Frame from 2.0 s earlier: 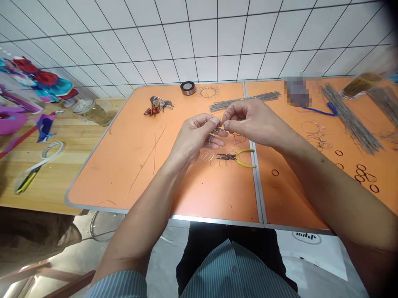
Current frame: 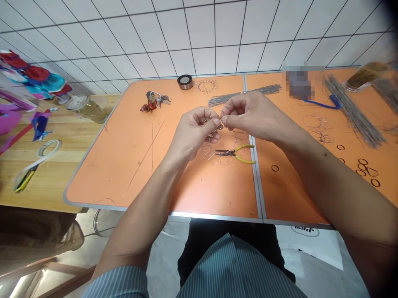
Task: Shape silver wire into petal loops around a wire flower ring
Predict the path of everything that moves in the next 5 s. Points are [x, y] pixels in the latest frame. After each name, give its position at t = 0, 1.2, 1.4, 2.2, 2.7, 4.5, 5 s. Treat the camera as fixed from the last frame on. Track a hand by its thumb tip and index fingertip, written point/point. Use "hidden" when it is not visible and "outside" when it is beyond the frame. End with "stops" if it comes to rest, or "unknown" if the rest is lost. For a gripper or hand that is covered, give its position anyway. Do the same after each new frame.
silver wire flower ring: [219, 142] [217, 143] [216, 145] [216, 140] [215, 136] [211, 145] [211, 145]
yellow-handled pliers: [236, 153] [236, 153] [236, 153] [236, 153] [238, 156] [229, 129] [227, 129]
left hand: [225, 122]/[217, 122] [226, 119]/[220, 120] [225, 115]/[218, 122] [216, 110]/[210, 119] [215, 107]/[208, 116] [219, 115]/[213, 124] [218, 114]/[213, 124]
right hand: [220, 126]/[226, 122] [217, 127]/[225, 124] [223, 122]/[229, 119] [278, 134]/[275, 127] [244, 159]/[243, 151] [236, 127]/[244, 135] [235, 128]/[244, 136]

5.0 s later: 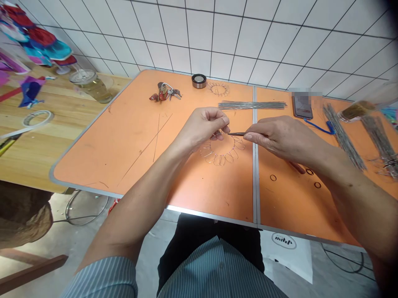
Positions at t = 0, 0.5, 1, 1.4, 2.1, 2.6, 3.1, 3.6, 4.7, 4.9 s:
yellow-handled pliers: [245, 134] [246, 134] [246, 133] [245, 133] [246, 132] [245, 131] [246, 130] [250, 134] [263, 149] [260, 163]
left hand: [234, 119]/[227, 127] [231, 121]/[228, 124] [231, 121]/[227, 123] [231, 120]/[226, 122] [232, 119]/[226, 122] stops
right hand: [246, 134]/[251, 144] [246, 134]/[249, 142] [246, 133]/[250, 142] [245, 132]/[251, 142] [243, 131]/[258, 144] [241, 128]/[249, 143] [240, 128]/[250, 143] [240, 128]/[250, 145] [259, 150]/[262, 158] [257, 163]/[262, 167]

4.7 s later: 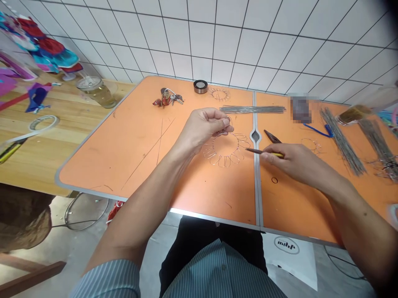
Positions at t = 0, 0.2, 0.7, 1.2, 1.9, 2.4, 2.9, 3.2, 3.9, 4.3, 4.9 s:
silver wire flower ring: [225, 147] [225, 147] [229, 147] [231, 152] [235, 152] [236, 147] stops
yellow-handled pliers: [264, 152] [261, 166] [259, 174] stops
left hand: [234, 121]/[228, 124] [234, 121]/[228, 123] [237, 123]/[232, 126] [242, 132]/[235, 133] [249, 136]/[237, 133] [242, 140]/[238, 133] [240, 134]/[236, 134] [239, 133]/[236, 134] [243, 134]/[238, 134] [243, 134]/[238, 135] [240, 137]/[239, 137]
right hand: [260, 153]/[263, 161] [258, 166]/[263, 170] [264, 149]/[262, 153] [241, 126]/[242, 131] [241, 134]/[244, 135] [241, 131]/[245, 131] [241, 126]/[244, 127] [241, 125]/[242, 127] [241, 127]/[247, 128] [243, 130]/[249, 130] [245, 130]/[250, 131]

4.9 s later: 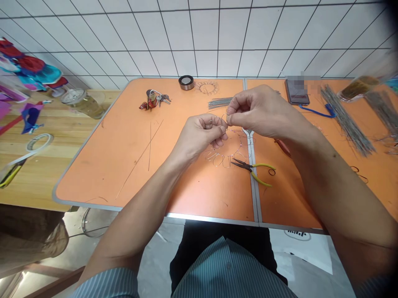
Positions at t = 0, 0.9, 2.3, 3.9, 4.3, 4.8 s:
silver wire flower ring: [225, 144] [220, 138] [217, 135] [217, 143] [218, 148] [220, 150]
yellow-handled pliers: [252, 168] [252, 168] [252, 168] [279, 155] [249, 125] [242, 126]
left hand: [227, 131]/[225, 131] [222, 120]/[215, 125] [218, 110]/[213, 121] [214, 126]/[214, 132] [218, 127]/[215, 135] [220, 129]/[215, 136]
right hand: [231, 123]/[235, 123] [215, 119]/[218, 111] [220, 118]/[218, 121] [267, 158]/[272, 164] [244, 128]/[247, 133] [251, 119]/[244, 127]

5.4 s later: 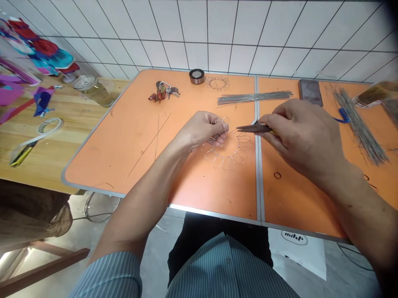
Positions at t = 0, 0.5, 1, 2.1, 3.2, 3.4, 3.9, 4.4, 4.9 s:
yellow-handled pliers: [261, 128] [272, 114] [252, 122] [253, 124] [253, 122] [252, 122] [250, 123] stops
left hand: [233, 127]/[224, 134] [234, 124]/[226, 132] [234, 125]/[227, 135] [232, 124]/[229, 132] [233, 123]/[229, 128] stops
right hand: [259, 126]/[263, 126] [262, 118]/[275, 119] [255, 113]/[260, 123] [260, 115]/[263, 126] [255, 120]/[255, 123] [254, 120]/[254, 123] [254, 119]/[255, 124] [254, 121]/[255, 127] [250, 125]/[253, 130]

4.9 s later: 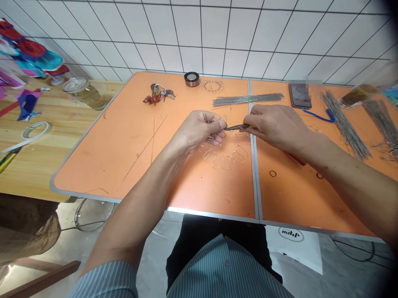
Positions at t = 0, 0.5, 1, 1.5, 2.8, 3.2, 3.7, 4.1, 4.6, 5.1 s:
yellow-handled pliers: [245, 127] [245, 125] [245, 125] [246, 126] [261, 130] [260, 158] stops
left hand: [231, 124]/[224, 130] [227, 124]/[224, 129] [230, 123]/[224, 128] [232, 122]/[226, 129] [232, 120]/[224, 126] [237, 118]/[227, 126] [242, 132]/[233, 131] [236, 131]/[232, 134] [236, 131]/[230, 135] [231, 123]/[228, 121]
right hand: [245, 126]/[248, 130] [246, 124]/[247, 127] [245, 127]/[249, 130] [243, 129]/[253, 132] [254, 133]/[260, 137] [260, 147]/[262, 147] [232, 122]/[236, 127] [236, 120]/[237, 124] [232, 119]/[235, 124] [238, 119]/[237, 125]

